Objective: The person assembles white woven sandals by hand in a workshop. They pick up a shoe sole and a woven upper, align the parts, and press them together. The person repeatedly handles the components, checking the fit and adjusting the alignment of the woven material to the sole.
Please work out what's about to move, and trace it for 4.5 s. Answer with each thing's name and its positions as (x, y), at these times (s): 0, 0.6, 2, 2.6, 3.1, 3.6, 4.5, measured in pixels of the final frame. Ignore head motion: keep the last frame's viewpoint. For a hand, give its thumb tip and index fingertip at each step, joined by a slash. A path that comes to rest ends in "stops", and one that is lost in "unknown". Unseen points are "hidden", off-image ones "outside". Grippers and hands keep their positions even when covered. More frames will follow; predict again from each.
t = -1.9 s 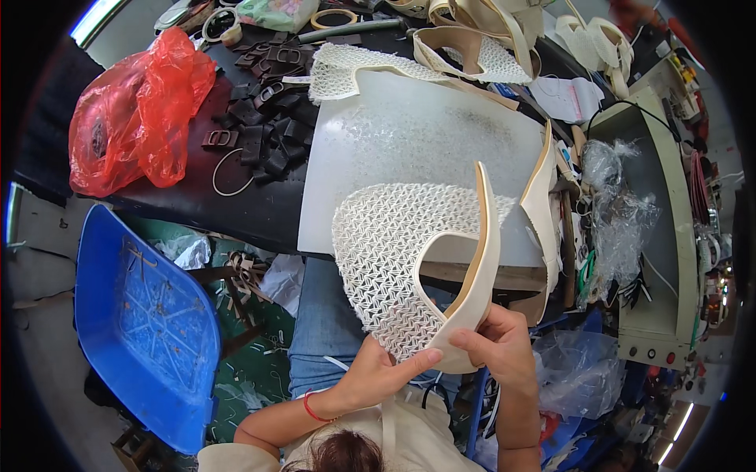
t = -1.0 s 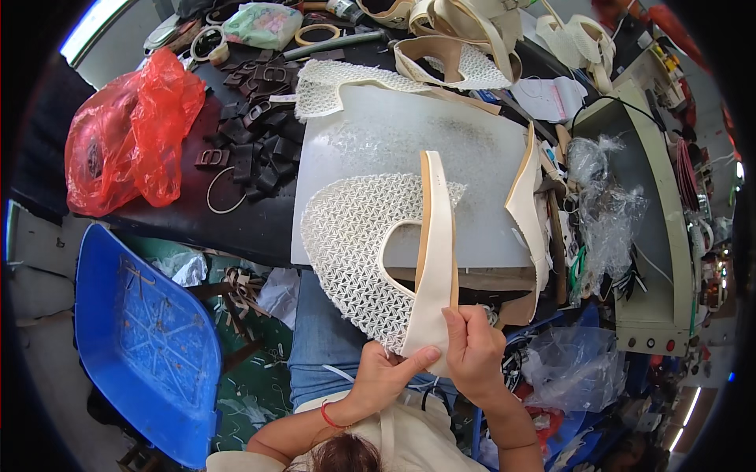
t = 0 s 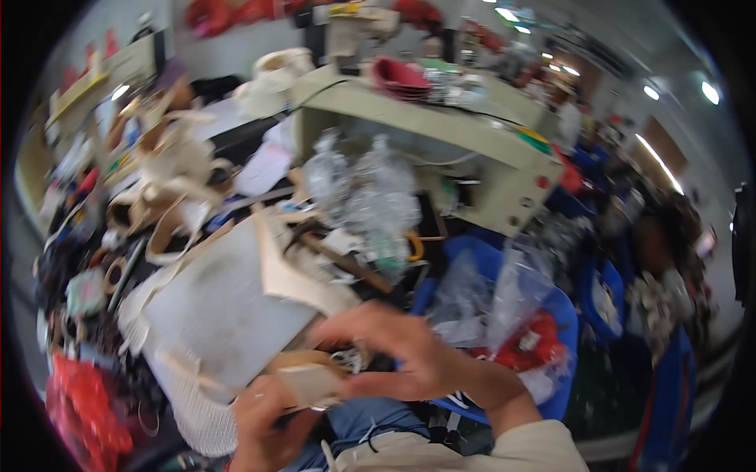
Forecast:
white woven sandal upper with cream buckle strap: (242, 401) (292, 370) (279, 387) (276, 392) (280, 376) (283, 391) (302, 418)
left hand: (318, 407)/(311, 394) (277, 345)/(263, 305) (241, 364)/(258, 348) (227, 350)/(224, 344) (183, 356)/(171, 352) (243, 387)/(212, 386) (283, 442)/(290, 427)
right hand: (341, 383)/(330, 341) (301, 328)/(287, 335) (224, 318)/(234, 337) (245, 347)/(235, 295) (344, 293)/(332, 280) (396, 293)/(377, 277) (312, 387)/(301, 391)

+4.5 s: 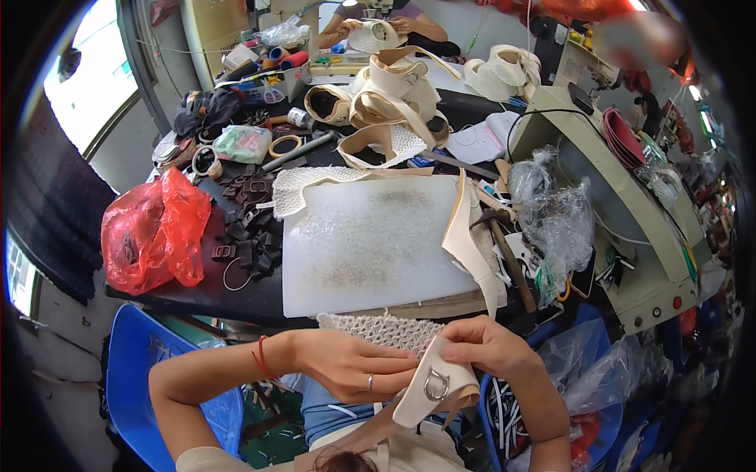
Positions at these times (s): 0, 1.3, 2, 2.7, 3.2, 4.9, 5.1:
white woven sandal upper with cream buckle strap: (419, 366) (390, 320) (383, 313) (384, 312) (388, 281) (398, 73) (398, 73)
white woven mesh piece: (301, 183) (301, 183) (301, 183) (301, 183) (301, 183) (367, 313) (376, 318)
left hand: (385, 376)/(404, 367) (374, 327)/(392, 328) (389, 334)/(396, 310) (362, 355)/(368, 338) (344, 307)/(345, 295) (399, 280)/(404, 270) (408, 285)/(408, 281)
right hand: (451, 346)/(433, 344) (436, 334)/(452, 313) (432, 350)/(435, 309) (384, 376)/(384, 355) (378, 349)/(385, 330) (426, 286)/(424, 276) (434, 293)/(433, 284)

